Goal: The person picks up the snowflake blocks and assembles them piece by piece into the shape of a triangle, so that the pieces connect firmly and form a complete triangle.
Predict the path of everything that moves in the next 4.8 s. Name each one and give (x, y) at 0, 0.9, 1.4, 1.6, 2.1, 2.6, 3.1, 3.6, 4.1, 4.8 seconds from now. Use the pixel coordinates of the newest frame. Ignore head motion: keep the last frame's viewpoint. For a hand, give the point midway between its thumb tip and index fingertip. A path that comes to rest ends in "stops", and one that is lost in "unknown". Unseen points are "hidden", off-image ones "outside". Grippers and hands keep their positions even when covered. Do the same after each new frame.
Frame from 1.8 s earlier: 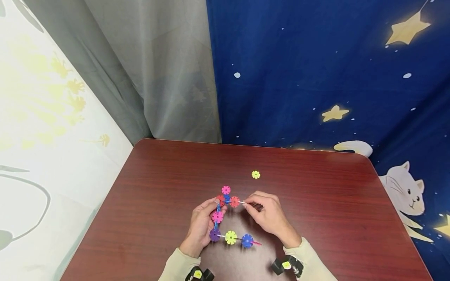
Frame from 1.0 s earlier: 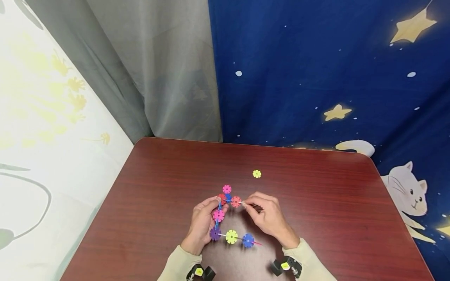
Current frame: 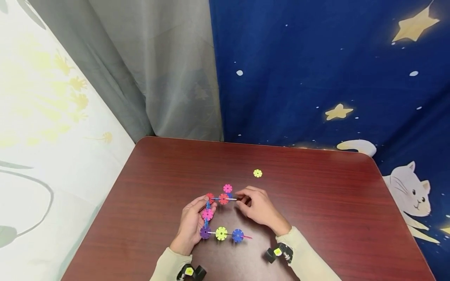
multicolored snowflake block assembly: (208, 214) (209, 214) (208, 213) (209, 213) (211, 213) (213, 214) (215, 219) (213, 227) (208, 233) (206, 240)
blue snowflake block: (230, 197) (230, 201) (240, 199) (243, 198) (243, 200) (245, 202) (244, 202) (240, 207) (232, 209) (230, 211)
left hand: (205, 198) (206, 198) (206, 198) (206, 197) (209, 197) (211, 198) (213, 200) (221, 207) (226, 208) (222, 212)
right hand: (232, 200) (228, 202) (237, 200) (240, 199) (240, 200) (241, 203) (240, 201) (235, 206) (227, 207) (227, 195)

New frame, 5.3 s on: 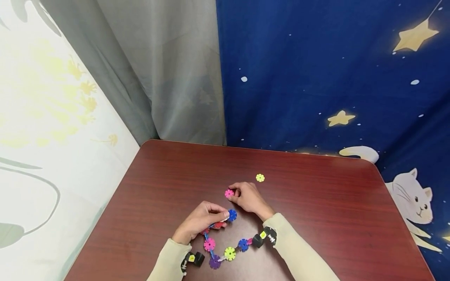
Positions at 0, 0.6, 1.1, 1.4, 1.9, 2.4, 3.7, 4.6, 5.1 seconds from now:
multicolored snowflake block assembly: (210, 244) (210, 243) (210, 243) (210, 244) (209, 245) (211, 244) (212, 243) (219, 237) (220, 242)
blue snowflake block: (232, 215) (229, 212) (230, 211) (230, 212) (231, 214) (231, 212) (230, 211) (225, 202) (227, 208)
pink snowflake block: (229, 194) (233, 199) (237, 206) (237, 208) (237, 210) (237, 208) (236, 207) (230, 196) (231, 201)
yellow snowflake block: (260, 178) (260, 178) (260, 178) (260, 178) (260, 178) (260, 178) (260, 179) (257, 188) (243, 195)
left hand: (226, 216) (223, 213) (222, 212) (224, 213) (224, 214) (225, 213) (225, 211) (223, 201) (226, 202)
right hand: (224, 193) (229, 199) (233, 207) (233, 210) (233, 211) (235, 207) (255, 178) (251, 190) (238, 196)

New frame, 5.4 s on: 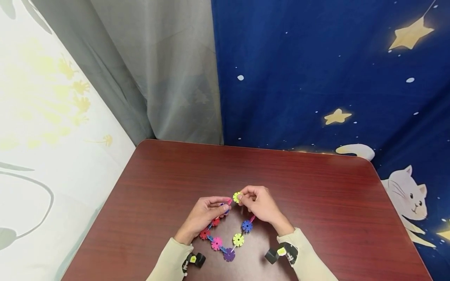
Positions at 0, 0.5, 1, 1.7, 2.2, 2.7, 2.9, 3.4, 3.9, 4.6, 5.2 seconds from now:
multicolored snowflake block assembly: (217, 244) (217, 246) (216, 246) (223, 243) (224, 240) (227, 241) (234, 242) (238, 244) (234, 246) (242, 245) (242, 239)
blue snowflake block: (225, 209) (224, 211) (226, 212) (228, 209) (223, 205) (223, 207) (223, 209) (225, 211) (228, 212) (230, 213) (235, 207)
yellow snowflake block: (238, 197) (236, 201) (236, 201) (237, 194) (228, 190) (227, 192) (228, 193) (229, 196) (233, 197) (234, 197) (240, 193)
right hand: (234, 199) (232, 202) (230, 204) (238, 197) (246, 206) (239, 209) (238, 207) (234, 207) (232, 210) (231, 207) (238, 203)

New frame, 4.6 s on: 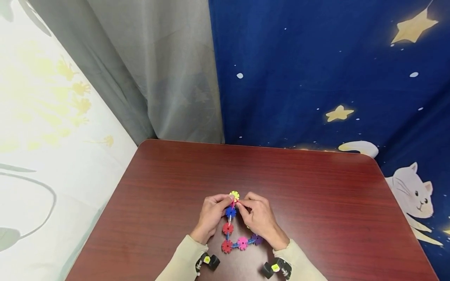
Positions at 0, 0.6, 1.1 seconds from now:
right hand: (231, 206) (238, 202) (241, 205)

